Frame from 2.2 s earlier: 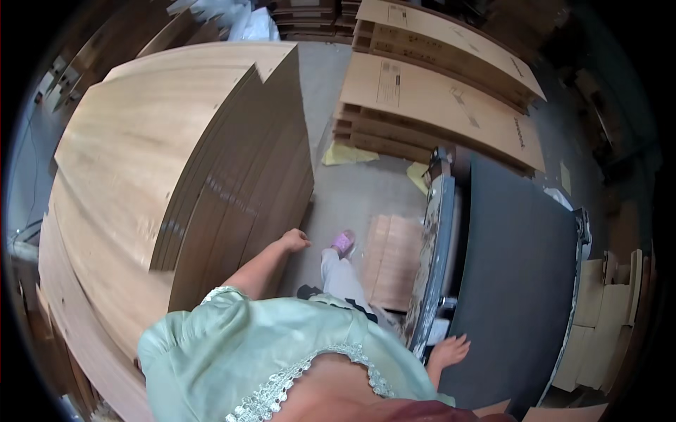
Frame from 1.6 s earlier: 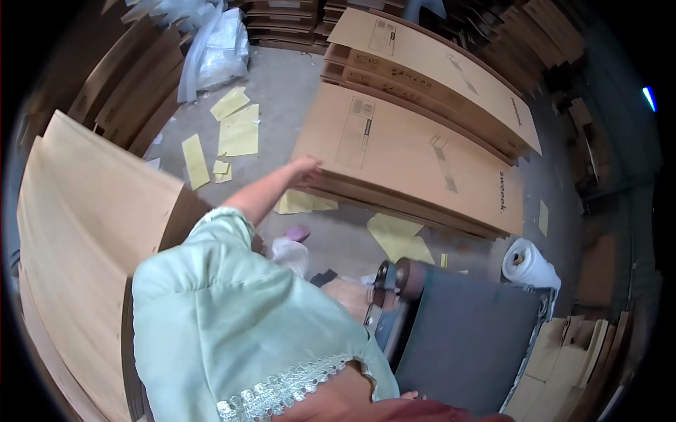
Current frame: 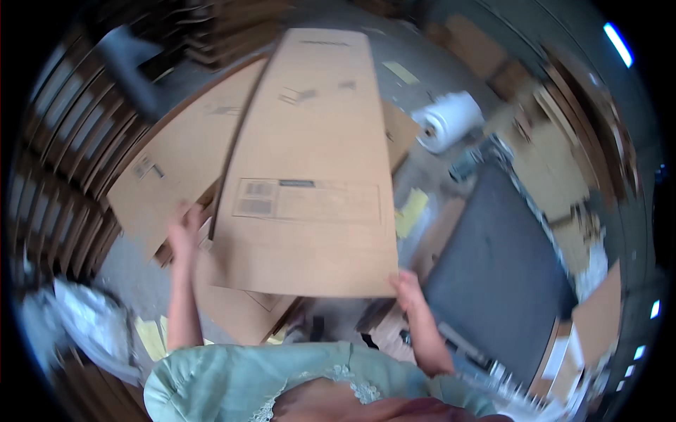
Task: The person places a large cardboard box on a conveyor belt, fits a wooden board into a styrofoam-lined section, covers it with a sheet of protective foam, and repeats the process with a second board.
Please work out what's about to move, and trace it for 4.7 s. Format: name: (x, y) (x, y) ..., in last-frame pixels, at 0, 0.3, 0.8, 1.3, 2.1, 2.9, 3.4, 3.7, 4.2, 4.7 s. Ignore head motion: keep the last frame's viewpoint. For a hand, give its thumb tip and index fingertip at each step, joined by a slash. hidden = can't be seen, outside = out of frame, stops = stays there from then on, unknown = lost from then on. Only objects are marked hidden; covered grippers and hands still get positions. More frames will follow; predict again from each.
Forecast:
large foam-lined cardboard box: (308, 158) (437, 214) (557, 305) (560, 288) (556, 353) (580, 347) (529, 324) (561, 355) stops
left hand: (197, 209)/(191, 204) (279, 221)/(280, 223) (495, 297)/(511, 278) (504, 281)/(508, 271) (502, 359)/(504, 354) (601, 274)/(606, 272) (531, 236)/(536, 223) (543, 285)/(546, 278) outside outside
right hand: (386, 277)/(384, 270) (495, 244)/(496, 242) (564, 358)/(560, 356) (556, 333)/(547, 333) (535, 378)/(533, 379) (523, 366)/(529, 364) outside outside outside outside

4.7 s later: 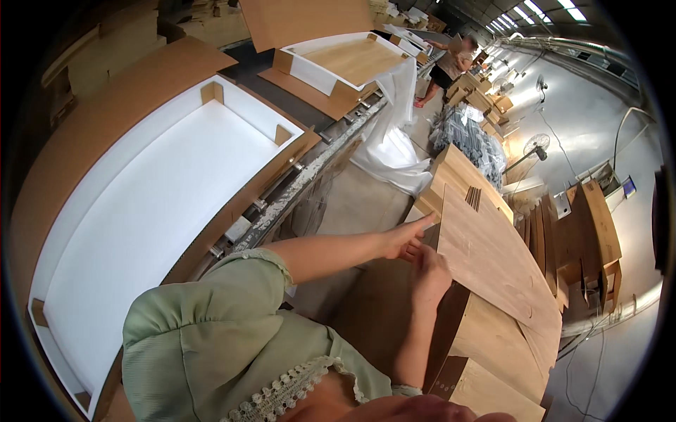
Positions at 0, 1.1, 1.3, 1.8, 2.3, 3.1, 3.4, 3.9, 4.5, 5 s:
narrow wooden board with two round holes: (502, 269) (185, 242) (129, 218) (162, 219) (163, 203) (239, 199) stops
wide grooved wooden board: (496, 396) (496, 396) (496, 396) (496, 396) (496, 396) outside outside (407, 402) (288, 328) (166, 237)
left hand: (432, 219)/(426, 240) (104, 223)/(114, 220) (64, 313)/(65, 305) (67, 332)/(66, 340) (119, 263)/(107, 249) (467, 368)/(470, 354) (476, 346)/(479, 333) (376, 197)/(363, 180) (324, 165)/(296, 159) (127, 129)/(125, 139)
right hand: (431, 258)/(435, 257) (441, 263)/(436, 247) (252, 202)/(251, 195) (176, 217)/(177, 216) (335, 256)/(328, 250) outside outside outside outside/(378, 411) (259, 323)/(253, 309)

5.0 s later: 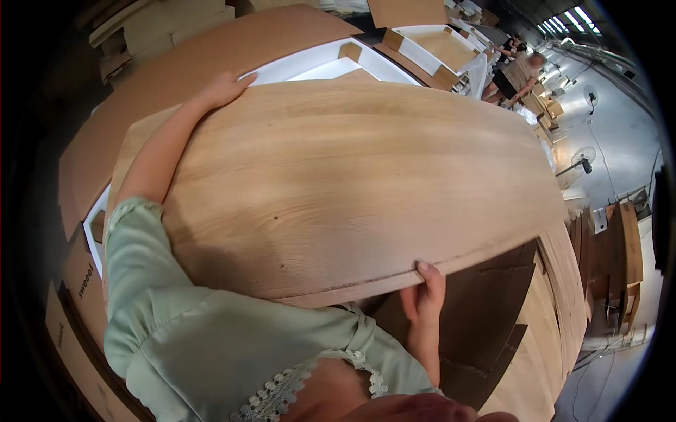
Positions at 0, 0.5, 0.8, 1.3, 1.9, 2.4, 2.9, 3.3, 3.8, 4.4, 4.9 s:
wide grooved wooden board: (333, 185) (255, 149) (258, 152) (261, 150) (265, 153) (263, 150) (235, 175) (234, 157) (219, 154) (215, 147) (286, 147)
left hand: (258, 76)/(242, 88) (149, 139)/(138, 159) (157, 135)/(147, 153) (157, 126)/(146, 143) (191, 119)/(179, 131) (197, 118)/(190, 130) (162, 258)/(157, 248) (195, 278)/(167, 263) (199, 276)/(177, 258) (145, 173)/(135, 169) (147, 171)/(139, 171)
right hand: (428, 264)/(418, 254) (313, 172)/(305, 171) (301, 156)/(296, 159) (285, 150)/(278, 157) (339, 151)/(329, 153) (344, 143)/(336, 147) (276, 146)/(272, 137) (177, 259)/(175, 258) (190, 251)/(185, 252) (195, 252)/(194, 248) (209, 190)/(197, 184)

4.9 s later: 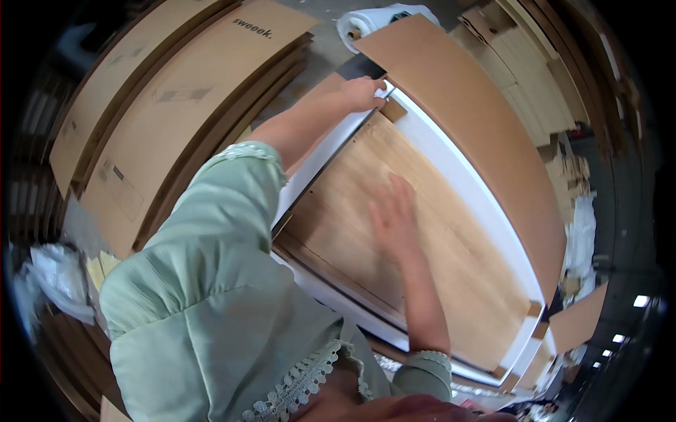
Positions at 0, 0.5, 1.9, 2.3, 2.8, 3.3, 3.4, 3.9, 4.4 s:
large foam-lined cardboard box: (407, 232) (445, 303) (486, 340) (505, 356) stops
left hand: (383, 107)/(382, 93) (366, 300)/(391, 294) (428, 349)/(446, 342) (406, 386)/(408, 380) (435, 411)/(428, 410) (429, 392)/(424, 389) (430, 394)/(426, 391) (435, 398)/(431, 397) (437, 400)/(433, 399)
right hand: (373, 211)/(379, 194) (404, 348)/(409, 346) (390, 405)/(388, 404) (424, 413)/(423, 411) (428, 405)/(432, 402) (424, 409)/(425, 407) (431, 404)/(432, 403) (433, 402)/(431, 401) (437, 402)/(434, 402)

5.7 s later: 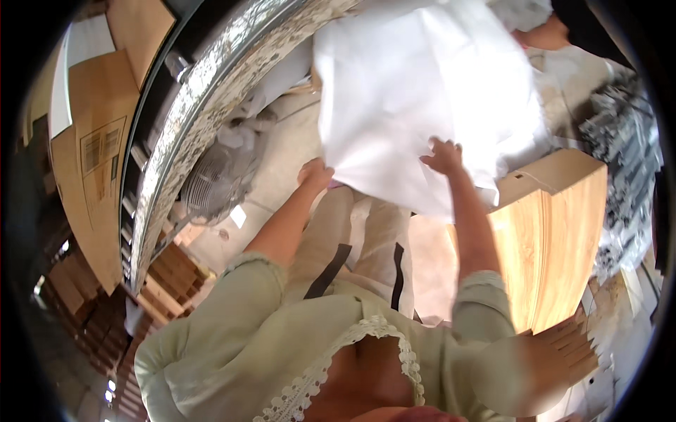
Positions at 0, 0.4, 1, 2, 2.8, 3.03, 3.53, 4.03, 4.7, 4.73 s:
thin white foam sheet: (407, 111) (406, 103) (335, 205) (90, 344) (124, 176) (137, 164) (109, 181) (124, 164) (137, 147) (139, 141)
thin white foam sheet: hidden (399, 198) (395, 142) stops
left hand: (332, 169)/(322, 169) (316, 161)/(309, 153) (237, 293)/(248, 285) (109, 377)/(111, 369) (81, 232)/(81, 236) (86, 256)/(73, 255) (102, 272)/(105, 268) (91, 251)/(96, 253) (85, 194)/(86, 194) (89, 192)/(90, 193)
right hand: (420, 156)/(434, 139) (510, 121)/(515, 86) (433, 279)/(479, 244) unknown

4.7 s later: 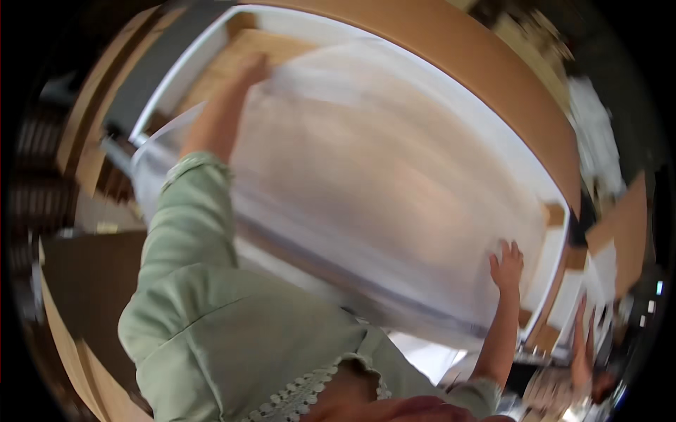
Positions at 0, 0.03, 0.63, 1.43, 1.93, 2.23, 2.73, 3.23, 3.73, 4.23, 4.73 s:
thin white foam sheet: (354, 190) (359, 190) (347, 196) (371, 192) (420, 223) (422, 356) stops
thin white foam sheet: (428, 357) (428, 357) (428, 357) (428, 357) (428, 357) (415, 354) (413, 349) (425, 321) (416, 340) stops
light oak wooden panel: outside outside outside outside outside outside outside outside outside (368, 421) outside
left hand: (260, 68)/(256, 65) (261, 72)/(254, 70) (253, 89)/(247, 91) (261, 84)/(255, 72) (391, 236)/(422, 237) (505, 273)/(506, 262) (403, 407)/(405, 410) (433, 325)/(437, 323) (408, 389)/(407, 384) (412, 407)/(418, 404) outside/(445, 415)
right hand: (496, 256)/(506, 239) (494, 255)/(504, 237) (497, 253)/(510, 243) (496, 233)/(507, 227) (455, 375)/(469, 373) (367, 412)/(368, 412) (389, 388)/(376, 391) (379, 394)/(366, 402) (360, 390)/(352, 399) (353, 406)/(352, 394) outside/(369, 416)

